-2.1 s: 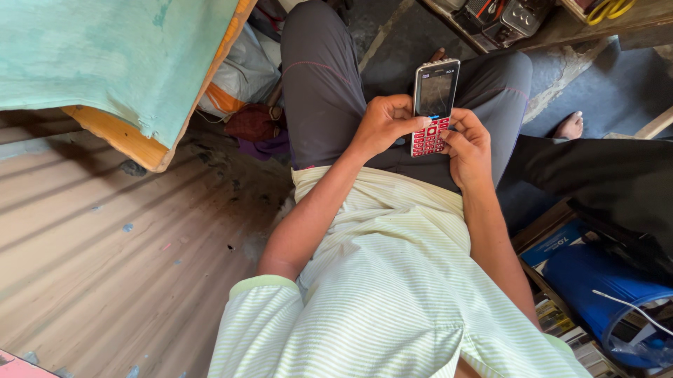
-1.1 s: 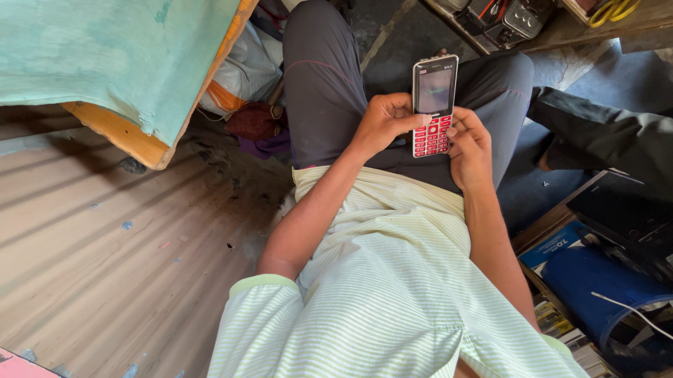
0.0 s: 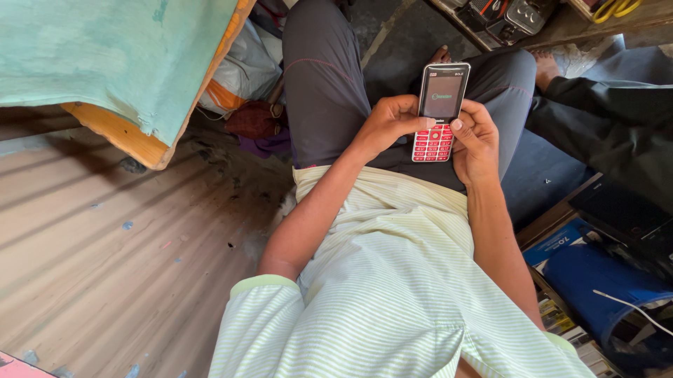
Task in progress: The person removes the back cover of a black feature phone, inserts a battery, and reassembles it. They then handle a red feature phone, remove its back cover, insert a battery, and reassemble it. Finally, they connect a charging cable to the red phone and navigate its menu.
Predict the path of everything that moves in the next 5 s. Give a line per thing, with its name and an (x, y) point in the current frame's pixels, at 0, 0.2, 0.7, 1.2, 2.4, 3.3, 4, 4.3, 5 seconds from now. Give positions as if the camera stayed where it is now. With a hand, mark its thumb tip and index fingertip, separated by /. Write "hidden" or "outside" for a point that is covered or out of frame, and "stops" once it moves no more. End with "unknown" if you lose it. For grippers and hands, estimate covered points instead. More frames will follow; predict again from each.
red-keypad feature phone: (440, 113) (438, 113) (438, 111) (433, 104) (431, 98) (407, 79) outside outside outside
left hand: (429, 122)/(431, 117) (427, 121)/(428, 107) (430, 119)/(428, 105) (425, 112)/(422, 100) (423, 106)/(419, 96) (396, 87)/(392, 78) outside outside outside
right hand: (456, 121)/(457, 103) (453, 120)/(454, 102) (454, 118)/(456, 101) (470, 110)/(457, 98) (471, 107)/(457, 97) (453, 116)/(443, 109) outside outside outside

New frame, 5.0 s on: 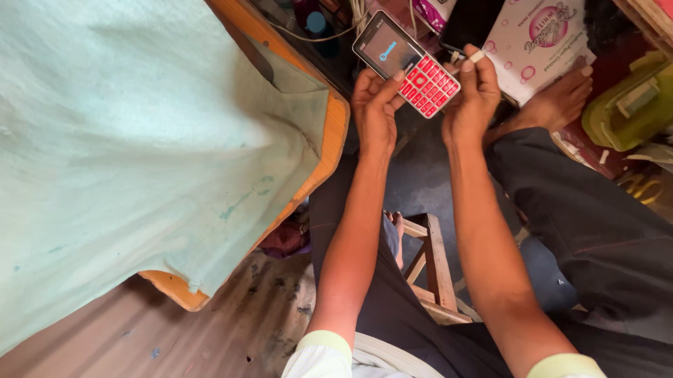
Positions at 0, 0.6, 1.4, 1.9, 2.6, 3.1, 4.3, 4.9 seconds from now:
red-keypad feature phone: (407, 65) (408, 75) (408, 71) (406, 71) (405, 69) (437, 78) stops
white charging cable: (474, 58) (452, 107) (449, 109) (446, 107) (443, 107) (451, 135) (450, 139) (452, 140)
left hand: (397, 76)/(388, 74) (394, 72)/(388, 77) (401, 76)/(389, 77) (399, 76)/(390, 77) (398, 74)/(389, 76) (433, 91)/(425, 81) (428, 91)/(424, 83) (436, 94)/(433, 78)
right hand: (467, 60)/(470, 47) (458, 112)/(461, 106) (451, 110)/(453, 105) (447, 109)/(450, 103) (445, 108)/(449, 104) (468, 67)/(469, 49) (459, 69)/(455, 64) (459, 69)/(456, 66)

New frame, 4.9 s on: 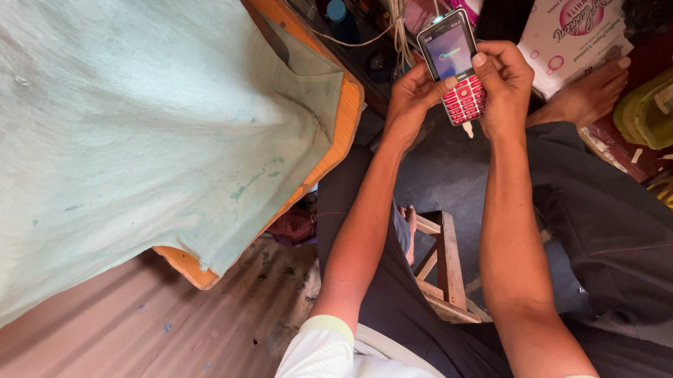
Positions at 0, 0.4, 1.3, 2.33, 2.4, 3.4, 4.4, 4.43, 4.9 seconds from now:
red-keypad feature phone: (454, 68) (455, 68) (455, 69) (455, 70) (455, 70) (444, 59) (450, 64) stops
left hand: (453, 80)/(452, 64) (455, 83)/(454, 70) (456, 79)/(457, 70) (458, 79)/(459, 69) (459, 78)/(459, 69) (448, 67)/(448, 59) stops
right hand: (478, 54)/(476, 51) (478, 56)/(476, 52) (480, 56)/(477, 53) (479, 58)/(477, 54) (480, 57)/(476, 54) (478, 116)/(483, 112) (459, 118)/(471, 114) stops

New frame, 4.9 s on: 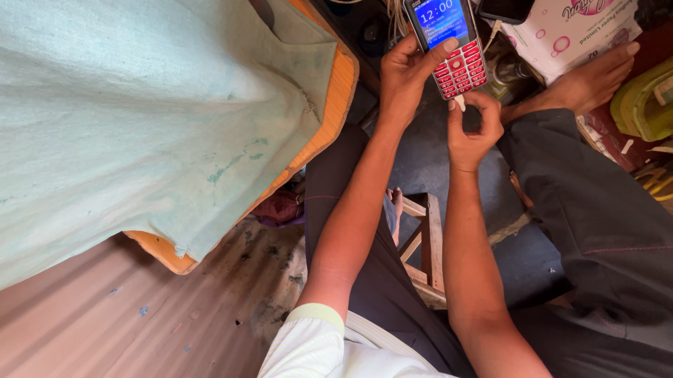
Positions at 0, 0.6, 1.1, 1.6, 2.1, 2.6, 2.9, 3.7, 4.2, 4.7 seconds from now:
red-keypad feature phone: (447, 41) (447, 38) (444, 36) (441, 35) (447, 43) (546, 105) outside outside outside outside
left hand: (449, 46)/(448, 37) (449, 44)/(450, 35) (447, 42)/(446, 33) (443, 41)/(442, 33) (449, 47)/(449, 37) (539, 140)/(541, 112) outside outside outside outside
right hand: (452, 101)/(465, 97) (456, 98)/(467, 94) (455, 97)/(463, 93) (455, 96)/(462, 94) (503, 73)/(488, 67) (601, 126)/(597, 111) outside outside outside outside

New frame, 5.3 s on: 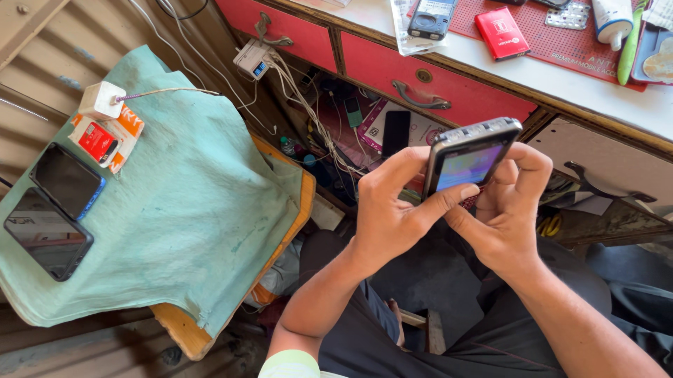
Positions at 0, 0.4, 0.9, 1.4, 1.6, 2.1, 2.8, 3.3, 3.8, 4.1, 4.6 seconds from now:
red-keypad feature phone: (465, 168) (453, 164) (436, 161) (437, 162) (436, 162) (435, 163) (434, 166) stops
left hand: (470, 188)/(450, 162) (462, 179)/(443, 154) (443, 174)/(431, 151) (442, 177)/(428, 154) (442, 175)/(428, 153) (440, 177)/(429, 154) (442, 179)/(426, 160) (443, 178)/(429, 156) (440, 190)/(426, 162) (441, 189)/(427, 160) (439, 185)/(426, 155)
right hand: (444, 201)/(501, 156) (441, 197)/(485, 144) (437, 206)/(469, 140) (436, 204)/(467, 142) (436, 203)/(466, 141) (439, 202)/(467, 143) (434, 200)/(463, 145) stops

